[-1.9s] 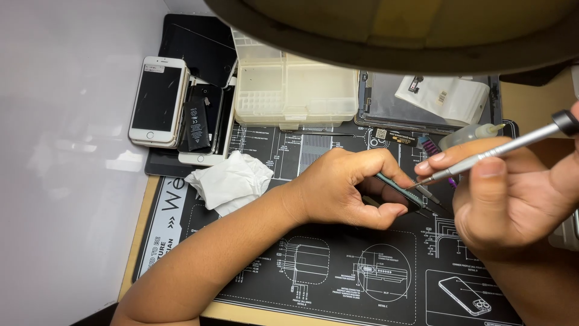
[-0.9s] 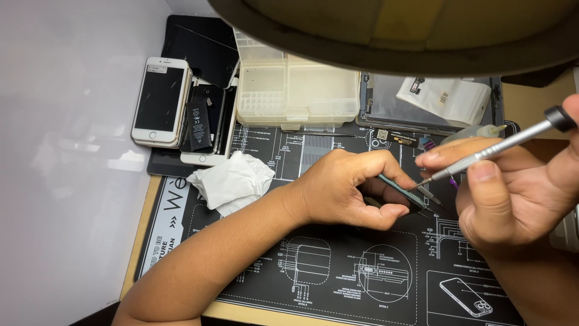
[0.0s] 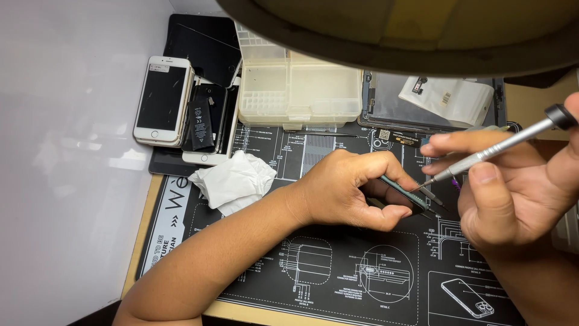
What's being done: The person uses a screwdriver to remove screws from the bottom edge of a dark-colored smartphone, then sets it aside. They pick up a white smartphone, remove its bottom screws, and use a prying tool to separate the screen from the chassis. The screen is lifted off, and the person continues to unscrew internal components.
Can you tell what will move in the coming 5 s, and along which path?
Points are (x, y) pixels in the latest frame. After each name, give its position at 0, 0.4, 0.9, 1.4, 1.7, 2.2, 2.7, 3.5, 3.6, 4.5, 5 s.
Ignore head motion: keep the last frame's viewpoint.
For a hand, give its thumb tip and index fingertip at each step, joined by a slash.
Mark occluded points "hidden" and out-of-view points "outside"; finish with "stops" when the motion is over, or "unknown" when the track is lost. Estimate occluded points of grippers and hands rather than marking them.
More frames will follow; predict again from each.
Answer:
silver screwdriver with black cap: (492, 151) (495, 154) (495, 154) (497, 164) (494, 162) (507, 182) (503, 175) (495, 159) (494, 160) (496, 163) (497, 166)
right hand: (482, 163)/(577, 101) (475, 159)/(573, 105) (469, 168)/(578, 110) (470, 171)/(577, 122) (465, 169)/outside (476, 177)/(459, 175) (461, 176)/(449, 170) (471, 170)/(573, 134) (470, 170)/(575, 137) (455, 175)/(534, 157) (443, 183)/(566, 164)

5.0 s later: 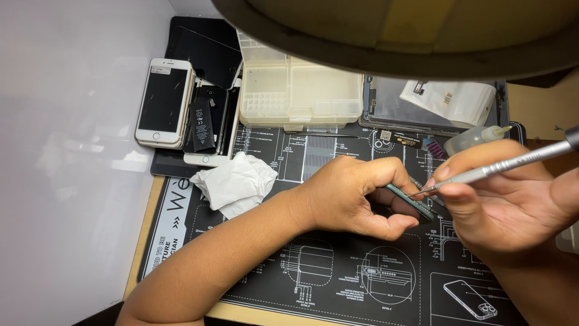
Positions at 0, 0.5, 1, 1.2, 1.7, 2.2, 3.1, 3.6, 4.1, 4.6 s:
dark smartphone with green frame: (407, 203) (409, 205) (410, 205) (408, 204) (409, 204) (408, 204) (406, 204) (405, 199) (404, 199) (392, 182)
silver screwdriver with black cap: (499, 167) (503, 170) (502, 171) (498, 167) (496, 164) (500, 169) (499, 167) (490, 162) (489, 155) (533, 136)
left hand: (407, 224)/(412, 197) (408, 228)/(414, 199) (410, 227)/(413, 202) (408, 226)/(413, 199) (406, 226)/(412, 198) (407, 226)/(413, 199) (408, 225)/(410, 200) (406, 219)/(406, 192) (407, 220)/(405, 193) (406, 199)/(394, 171)
right hand: (445, 184)/(568, 164) (491, 185)/(559, 171) (456, 191)/outside (466, 178)/(572, 158) (484, 181)/outside (465, 182)/outside (464, 178)/outside (463, 176)/outside (460, 178)/(571, 108) (493, 161)/(509, 141)

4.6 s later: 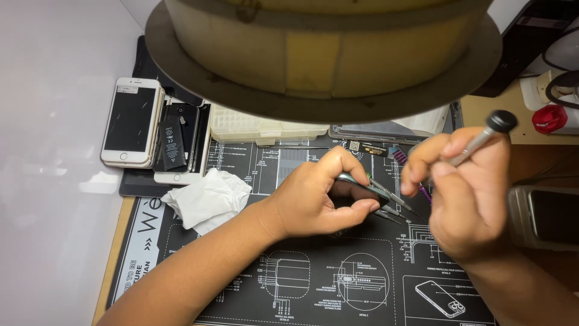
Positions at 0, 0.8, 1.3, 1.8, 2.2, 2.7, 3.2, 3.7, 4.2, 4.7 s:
dark smartphone with green frame: (357, 193) (348, 215) (342, 230) (339, 232) (336, 234) (335, 236) (335, 236) (333, 236) (333, 237) (354, 238)
silver screwdriver with black cap: (472, 147) (387, 174) (365, 190) (363, 193) (355, 195) (351, 197) (347, 201) (341, 201) (340, 200) (364, 177)
translucent plastic organizer box: (269, 128) (269, 128) (259, 124) (264, 121) (266, 124) (261, 126) (273, 125) (261, 117) (258, 114) (255, 122)
left hand: (371, 209)/(358, 182) (231, 69)/(214, 24) (207, 66)/(205, 57) (235, 146)/(232, 118) (238, 130)/(238, 128) (251, 129)/(236, 99) (291, 107)/(280, 78) (303, 134)/(309, 112) (309, 131)/(306, 120) (327, 233)/(318, 193)
right hand: (441, 170)/(453, 152) (359, 200)/(385, 188) (348, 212)/(370, 203) (345, 216)/(367, 204) (340, 220)/(354, 211) (339, 221)/(353, 212) (341, 221)/(356, 216) (333, 225)/(349, 218) (332, 224)/(350, 217) (340, 211)/(368, 191)

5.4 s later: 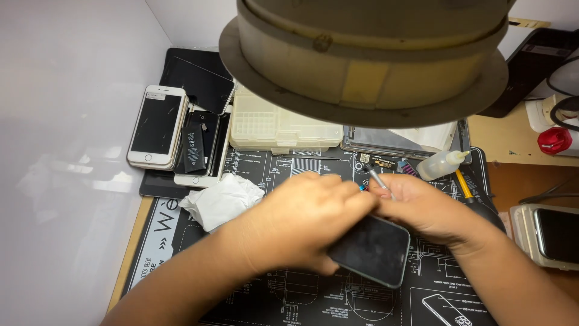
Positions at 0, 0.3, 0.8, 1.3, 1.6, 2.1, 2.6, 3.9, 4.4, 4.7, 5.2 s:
dark smartphone with green frame: (362, 245) (314, 149) (292, 119) (289, 114) (288, 112) (303, 113) (302, 113) (172, 66) (160, 58) (154, 56) (154, 57)
silver screwdriver with black cap: (380, 182) (397, 177) (389, 192) (381, 190) hidden hidden hidden hidden hidden hidden hidden
translucent plastic organizer box: (285, 127) (285, 127) (285, 127) (285, 127) (285, 127) (285, 127) (298, 131) (164, 90) (143, 80) (131, 73) (130, 70)
silver screwdriver with blue cap: (364, 194) (364, 194) (364, 194) (368, 221) (359, 214) (361, 208) (362, 209) (373, 193) hidden hidden hidden
silver screwdriver with red cap: (378, 200) (378, 200) (378, 200) (374, 215) (369, 211) (368, 208) (371, 210) hidden hidden hidden hidden
left hand: (331, 266)/(366, 206) (292, 173)/(312, 126) (288, 154)/(294, 89) (292, 150)/(290, 73) (292, 132)/(294, 92) (300, 178)/(303, 91) (280, 157)/(300, 97) (200, 124)/(146, 44) (192, 118)/(122, 33) (187, 117)/(118, 34) (186, 118)/(116, 33)
right hand: (362, 201)/(388, 200) (396, 182)/(415, 200) (391, 202)/(397, 200) (386, 195)/(388, 191) (361, 225)/(370, 201) (366, 220)/(376, 203) (365, 220)/(377, 203) (373, 209)/(384, 196) (254, 147)/(263, 141) (222, 88)/(239, 78) (221, 94)/(235, 76)

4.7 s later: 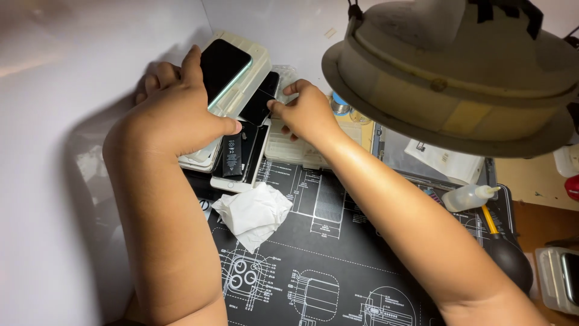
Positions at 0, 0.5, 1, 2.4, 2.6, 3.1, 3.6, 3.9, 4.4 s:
dark smartphone with green frame: (220, 71) (219, 71) (218, 64) (222, 64) (245, 67) (350, 130) (344, 136) (342, 137) (332, 133)
translucent plastic organizer box: (232, 87) (230, 86) (230, 81) (234, 80) (253, 85) (349, 144) (341, 150) (339, 151) (328, 146)
white smartphone with sticker: (199, 158) (199, 158) (199, 158) (258, 129) (297, 147) (362, 240) (356, 246) stops
left hand: (241, 127)/(192, 48) (239, 127)/(190, 48) (239, 125)/(188, 44) (241, 125)/(197, 43) (256, 131)/(221, 41) (317, 159)/(355, 100) (309, 157)/(352, 105) (312, 160)/(345, 100) (298, 159)/(332, 97)
right hand: (269, 103)/(284, 96) (264, 108)/(278, 93) (221, 152)/(227, 128) (271, 156)/(266, 144) (327, 170)/(318, 159) (398, 274)/(405, 262) (380, 267)/(394, 261) (376, 267)/(393, 258) (373, 261)/(390, 254)

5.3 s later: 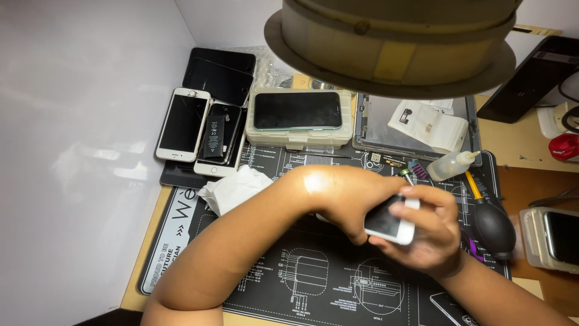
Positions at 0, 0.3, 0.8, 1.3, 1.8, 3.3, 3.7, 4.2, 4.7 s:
silver screwdriver with black cap: hidden hidden (400, 184) (402, 184) (432, 188) (460, 186) stops
white smartphone with sticker: (385, 220) (391, 170) (357, 205) (357, 201) (365, 196) (373, 189) stops
left hand: (361, 244)/(399, 202) (382, 200)/(412, 163) (354, 213)/(391, 179) (354, 211)/(388, 175) (388, 237)/(386, 161) (403, 216)/(389, 160) stops
right hand: (379, 243)/(398, 211) (417, 180)/(417, 185) (402, 191)/(407, 184) (403, 189)/(410, 191) (443, 186)/(448, 183) (461, 185)/(526, 170) (461, 184)/(525, 171) (440, 186)/(524, 179) (434, 187)/(519, 175)

